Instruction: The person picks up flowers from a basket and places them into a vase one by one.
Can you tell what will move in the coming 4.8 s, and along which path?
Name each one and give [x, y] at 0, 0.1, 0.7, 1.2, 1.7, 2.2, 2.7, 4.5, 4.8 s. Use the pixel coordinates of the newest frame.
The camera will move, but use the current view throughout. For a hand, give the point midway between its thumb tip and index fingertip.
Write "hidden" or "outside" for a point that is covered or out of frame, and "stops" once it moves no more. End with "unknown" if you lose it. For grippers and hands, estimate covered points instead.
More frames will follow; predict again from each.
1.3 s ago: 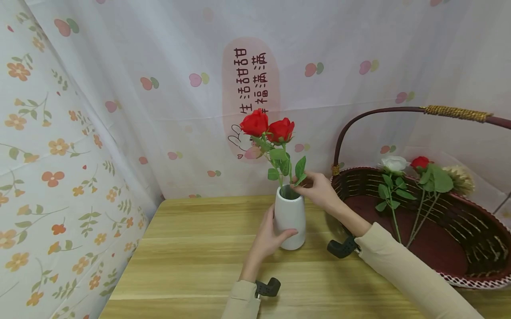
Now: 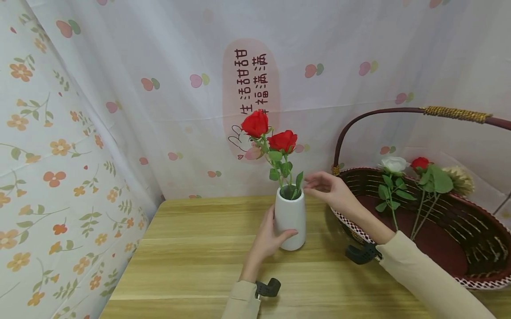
right hand: [309, 186] [311, 187] [335, 186] [359, 179] [380, 177] [390, 181] [394, 186] [396, 202] [394, 195]

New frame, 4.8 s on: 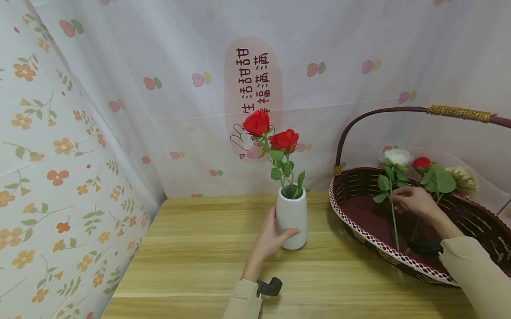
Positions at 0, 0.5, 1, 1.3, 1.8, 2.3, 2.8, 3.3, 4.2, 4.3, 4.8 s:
white rose: [397, 160] [408, 146] [422, 129] [423, 127] [416, 126] [400, 129] [384, 128] [374, 117] [379, 92] [380, 91] [392, 82]
right hand: [396, 195] [396, 183] [402, 170] [401, 165] [394, 164] [378, 173] [366, 175] [358, 170] [353, 145] [352, 142] [353, 132]

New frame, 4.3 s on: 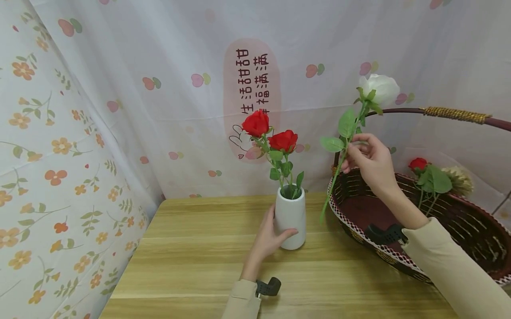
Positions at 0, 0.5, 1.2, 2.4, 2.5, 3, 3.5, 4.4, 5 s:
white rose: [378, 92] [390, 84] [400, 82] [362, 101] [359, 102] [338, 115] [327, 122] [307, 132] [309, 134]
right hand: [351, 143] [351, 133] [353, 129] [326, 153] [325, 154] [312, 168] [306, 174] [299, 183] [300, 184]

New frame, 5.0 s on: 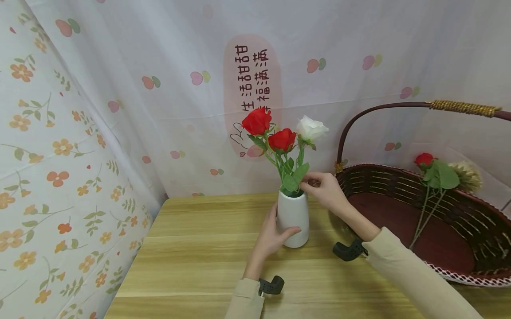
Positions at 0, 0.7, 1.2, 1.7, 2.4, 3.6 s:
white rose: [311, 131] [310, 132] [321, 142] stops
right hand: [302, 182] [305, 180] [312, 180] [322, 179] [350, 172] [412, 169]

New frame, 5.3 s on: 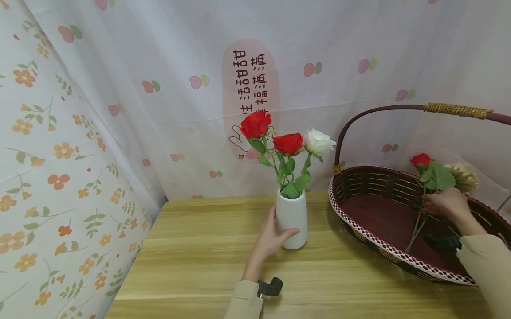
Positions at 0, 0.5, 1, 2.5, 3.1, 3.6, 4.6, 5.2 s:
red rose: [421, 161] [419, 163] [417, 165] [435, 124] [419, 118] [406, 121] [379, 122] [392, 99]

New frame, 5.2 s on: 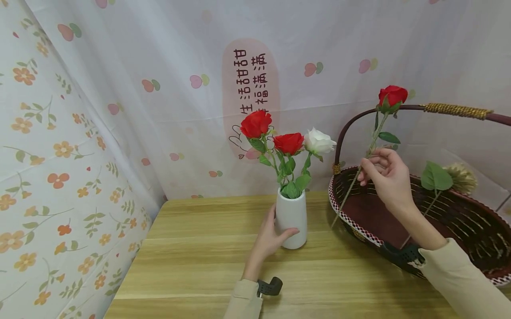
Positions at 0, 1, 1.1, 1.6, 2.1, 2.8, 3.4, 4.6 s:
red rose: [392, 99] [419, 69] [418, 70] [390, 81] [376, 96] [364, 111] [346, 118] [337, 127]
right hand: [368, 158] [364, 135] [362, 135] [344, 146] [334, 157] [325, 168] [316, 175] [310, 183]

